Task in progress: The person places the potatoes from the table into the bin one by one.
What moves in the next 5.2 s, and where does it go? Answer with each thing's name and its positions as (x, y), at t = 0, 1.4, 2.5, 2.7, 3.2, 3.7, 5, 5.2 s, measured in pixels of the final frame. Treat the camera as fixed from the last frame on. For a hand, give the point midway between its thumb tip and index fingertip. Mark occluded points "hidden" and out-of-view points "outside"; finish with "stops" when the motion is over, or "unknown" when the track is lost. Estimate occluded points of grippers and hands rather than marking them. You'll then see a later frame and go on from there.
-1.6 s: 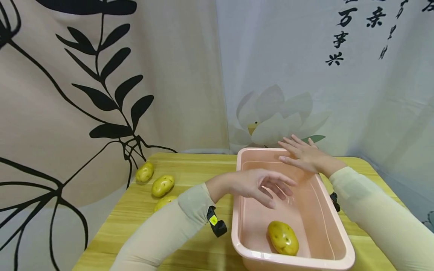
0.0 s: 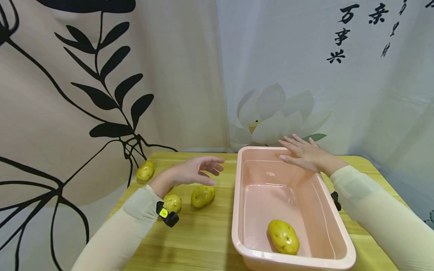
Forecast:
left hand: (217, 172) (213, 188) (216, 191) (215, 192) (213, 191) (212, 189) (211, 182) (210, 182)

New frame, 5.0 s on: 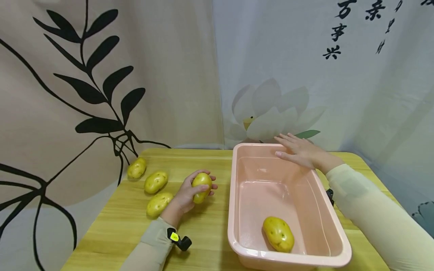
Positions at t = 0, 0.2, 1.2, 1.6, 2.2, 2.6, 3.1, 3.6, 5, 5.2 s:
yellow potato: (201, 187) (201, 187) (206, 181) (215, 173) (227, 172) (234, 170) (249, 165) (259, 171) (276, 187) (276, 191)
left hand: (206, 179) (205, 179) (209, 172) (219, 165) (234, 163) (243, 161) (257, 156) (270, 163) (290, 185) (289, 189)

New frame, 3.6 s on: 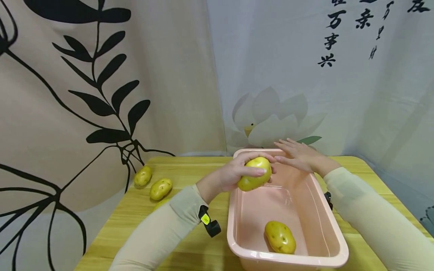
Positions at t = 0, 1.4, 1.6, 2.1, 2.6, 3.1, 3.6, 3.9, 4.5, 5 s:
yellow potato: (254, 174) (272, 190) (273, 194) (273, 206) (257, 232) stops
left hand: (266, 167) (287, 188) (286, 192) (284, 201) (283, 201) (284, 199) (285, 195) (285, 195) (281, 185) (268, 174)

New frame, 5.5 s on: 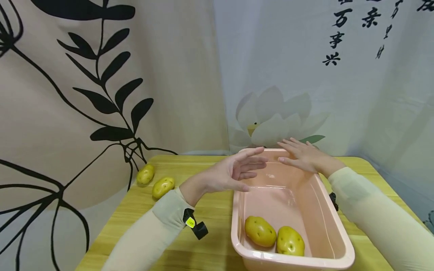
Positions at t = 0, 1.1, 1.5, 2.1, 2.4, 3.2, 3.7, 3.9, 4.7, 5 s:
yellow potato: (168, 208) (168, 208) (168, 208) (168, 208) (168, 208) (168, 209) (175, 207) (179, 208) (183, 205) (181, 201)
left hand: (253, 168) (192, 167) (175, 171) (166, 179) (165, 186) (170, 198) (177, 203) (183, 204) (188, 203) (186, 198)

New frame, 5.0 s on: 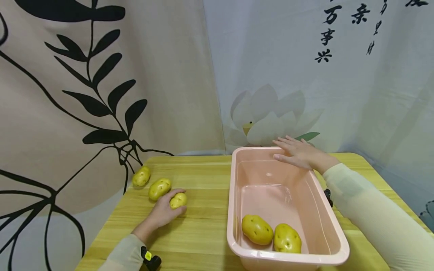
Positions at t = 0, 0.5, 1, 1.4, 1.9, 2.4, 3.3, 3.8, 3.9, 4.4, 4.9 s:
yellow potato: (177, 202) (176, 200) (176, 200) (178, 199) (182, 198) (184, 195) (188, 193) (193, 187) (196, 185) (205, 179) (222, 173)
left hand: (182, 199) (181, 197) (182, 198) (184, 196) (188, 192) (190, 189) (192, 182) (197, 176) (200, 174) (210, 168) (227, 164)

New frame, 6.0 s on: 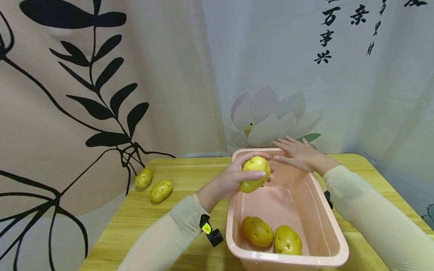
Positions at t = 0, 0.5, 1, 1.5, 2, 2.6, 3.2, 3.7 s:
yellow potato: (254, 175) (261, 179) (265, 185) (269, 192) (268, 202) (264, 249) stops
left hand: (263, 166) (271, 170) (274, 178) (278, 187) (277, 196) (276, 193) stops

